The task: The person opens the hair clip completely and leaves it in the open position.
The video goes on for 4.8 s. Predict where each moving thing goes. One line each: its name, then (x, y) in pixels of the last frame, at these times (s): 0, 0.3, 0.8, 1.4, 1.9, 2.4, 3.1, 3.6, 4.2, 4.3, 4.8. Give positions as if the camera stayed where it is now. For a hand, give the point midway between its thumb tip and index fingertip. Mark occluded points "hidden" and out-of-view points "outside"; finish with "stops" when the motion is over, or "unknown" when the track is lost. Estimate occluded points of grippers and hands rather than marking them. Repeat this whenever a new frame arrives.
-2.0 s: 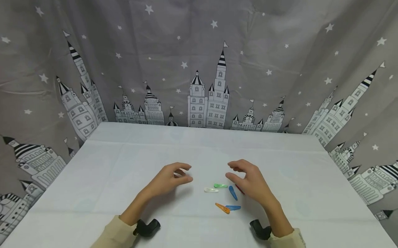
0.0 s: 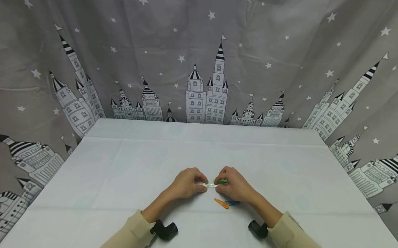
white hair clip: (210, 185) (210, 185) (210, 185) (211, 185) (211, 184) (211, 183) (205, 176) (199, 178) (189, 183) stops
left hand: (200, 186) (200, 186) (199, 187) (200, 186) (200, 185) (199, 184) (195, 176) (190, 179) (181, 185) (180, 186) (180, 189)
right hand: (208, 187) (208, 186) (207, 186) (209, 186) (208, 185) (207, 185) (200, 178) (193, 181) (183, 185) stops

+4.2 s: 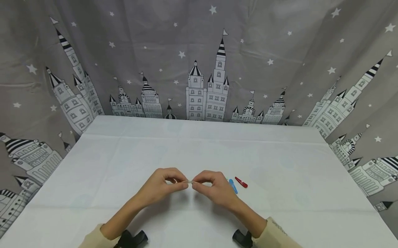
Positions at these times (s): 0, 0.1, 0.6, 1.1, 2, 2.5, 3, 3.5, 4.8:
white hair clip: (190, 182) (189, 182) (189, 185) (189, 189) (187, 183) (187, 182) (181, 179) (178, 181) (173, 185)
left hand: (181, 184) (180, 184) (181, 187) (180, 191) (175, 184) (175, 183) (169, 180) (165, 181) (161, 186)
right hand: (184, 184) (183, 184) (183, 187) (184, 192) (183, 183) (183, 182) (177, 181) (174, 182) (171, 185)

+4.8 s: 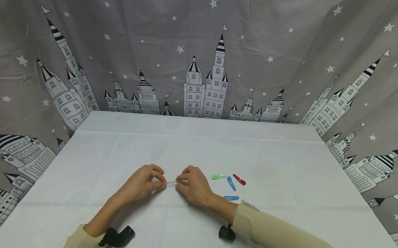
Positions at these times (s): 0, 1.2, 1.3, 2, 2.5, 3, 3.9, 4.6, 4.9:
left hand: (159, 184) (159, 184) (159, 184) (160, 184) (161, 179) (162, 173) (182, 172) (204, 176) (207, 176)
right hand: (170, 182) (170, 184) (170, 184) (171, 183) (172, 178) (178, 175) (207, 174) (219, 174) (220, 174)

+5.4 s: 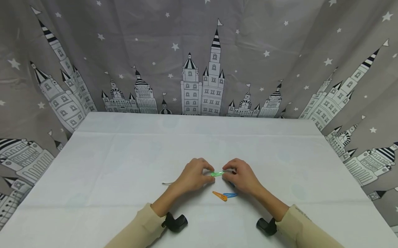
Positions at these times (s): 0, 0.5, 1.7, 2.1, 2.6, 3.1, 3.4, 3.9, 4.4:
green hair clip: (217, 174) (217, 174) (218, 176) (218, 176) (218, 176) (218, 174) (219, 171) (214, 170) (204, 177)
left hand: (207, 175) (207, 175) (206, 176) (206, 177) (206, 176) (208, 175) (207, 173) (203, 171) (193, 179)
right hand: (215, 173) (215, 174) (216, 177) (216, 177) (216, 178) (216, 176) (216, 173) (211, 172) (201, 178)

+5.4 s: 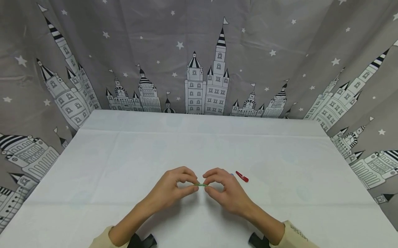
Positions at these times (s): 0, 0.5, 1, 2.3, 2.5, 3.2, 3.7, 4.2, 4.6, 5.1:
green hair clip: (201, 185) (201, 186) (201, 191) (198, 192) (198, 192) (197, 188) (188, 189) (176, 190) (171, 190) (171, 191)
left hand: (192, 187) (191, 189) (192, 194) (188, 196) (188, 195) (186, 192) (178, 191) (164, 191) (159, 193) (159, 193)
right hand: (198, 188) (197, 189) (197, 194) (193, 195) (193, 194) (194, 188) (184, 192) (173, 192) (167, 192) (168, 192)

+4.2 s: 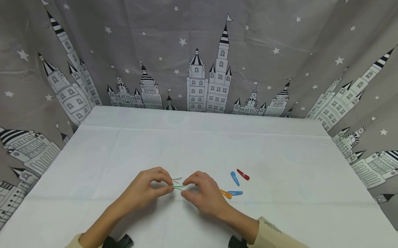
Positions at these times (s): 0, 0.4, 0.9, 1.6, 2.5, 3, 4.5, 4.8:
left hand: (166, 188) (161, 190) stops

